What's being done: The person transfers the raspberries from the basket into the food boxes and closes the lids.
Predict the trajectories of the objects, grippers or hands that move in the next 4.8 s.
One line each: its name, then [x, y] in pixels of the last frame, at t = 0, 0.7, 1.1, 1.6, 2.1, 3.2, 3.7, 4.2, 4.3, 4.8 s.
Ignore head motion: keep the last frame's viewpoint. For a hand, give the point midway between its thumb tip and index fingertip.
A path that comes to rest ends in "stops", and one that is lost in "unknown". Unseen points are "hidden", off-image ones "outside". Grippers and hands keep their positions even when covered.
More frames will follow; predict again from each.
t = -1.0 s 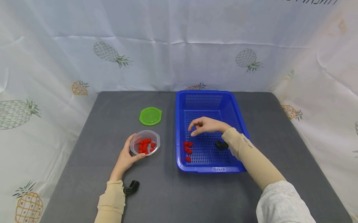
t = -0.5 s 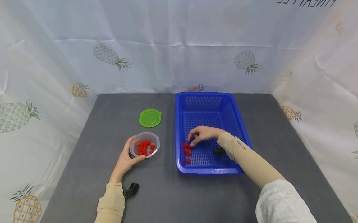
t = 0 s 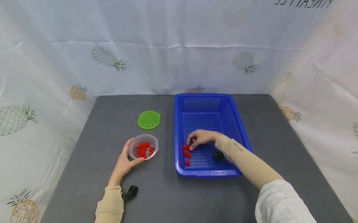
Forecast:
red raspberry: [189, 147] [189, 148] [187, 144] [186, 132] [180, 126] [142, 125] [135, 129] [136, 135] [136, 135] [138, 140]
right hand: [189, 149] [189, 150] [188, 146] [186, 134] [180, 127] [142, 126] [135, 130] [134, 137] [135, 137] [136, 143]

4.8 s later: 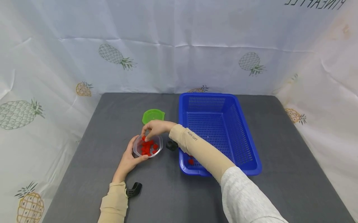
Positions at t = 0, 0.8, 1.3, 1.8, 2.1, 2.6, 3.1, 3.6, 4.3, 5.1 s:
red raspberry: [144, 138] [142, 143] stops
right hand: [142, 141] [141, 142] [141, 137] [146, 127] [158, 120] [181, 119] [186, 121] [189, 130] [189, 141] [190, 147]

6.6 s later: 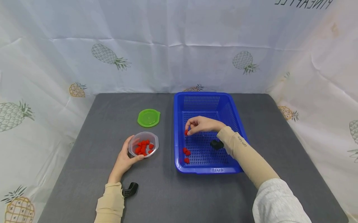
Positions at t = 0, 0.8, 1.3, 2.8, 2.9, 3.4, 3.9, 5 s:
red raspberry: [186, 132] [173, 128] [157, 127] [134, 135] [134, 136] [136, 140] [136, 144] [138, 145]
right hand: [187, 133] [174, 129] [157, 128] [133, 136] [133, 138] [135, 141] [134, 141] [138, 128]

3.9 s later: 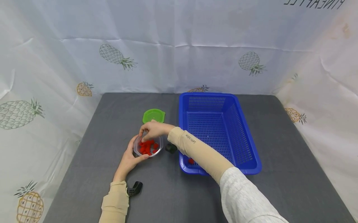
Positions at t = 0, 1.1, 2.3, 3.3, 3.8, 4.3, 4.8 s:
right hand: [139, 141] [143, 128] [188, 130] [191, 151] [190, 153] [191, 150] [191, 147]

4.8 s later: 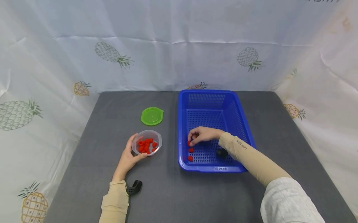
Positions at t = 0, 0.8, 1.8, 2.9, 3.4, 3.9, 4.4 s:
red raspberry: [190, 143] [186, 129] [153, 124] [140, 128] [142, 134] [142, 138] [142, 141]
right hand: [190, 145] [186, 130] [153, 125] [139, 130] [141, 136] stops

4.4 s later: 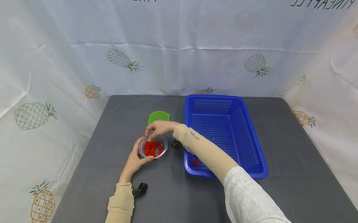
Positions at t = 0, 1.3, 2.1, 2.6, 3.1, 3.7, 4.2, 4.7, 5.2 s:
red raspberry: [196, 157] [196, 157] [196, 157] [196, 157] [196, 157] [198, 154] [198, 150] [197, 141] [191, 131]
right hand: [146, 140] [175, 126] [192, 139] [196, 149] [197, 156] [198, 157] [197, 153] [197, 143] [191, 133]

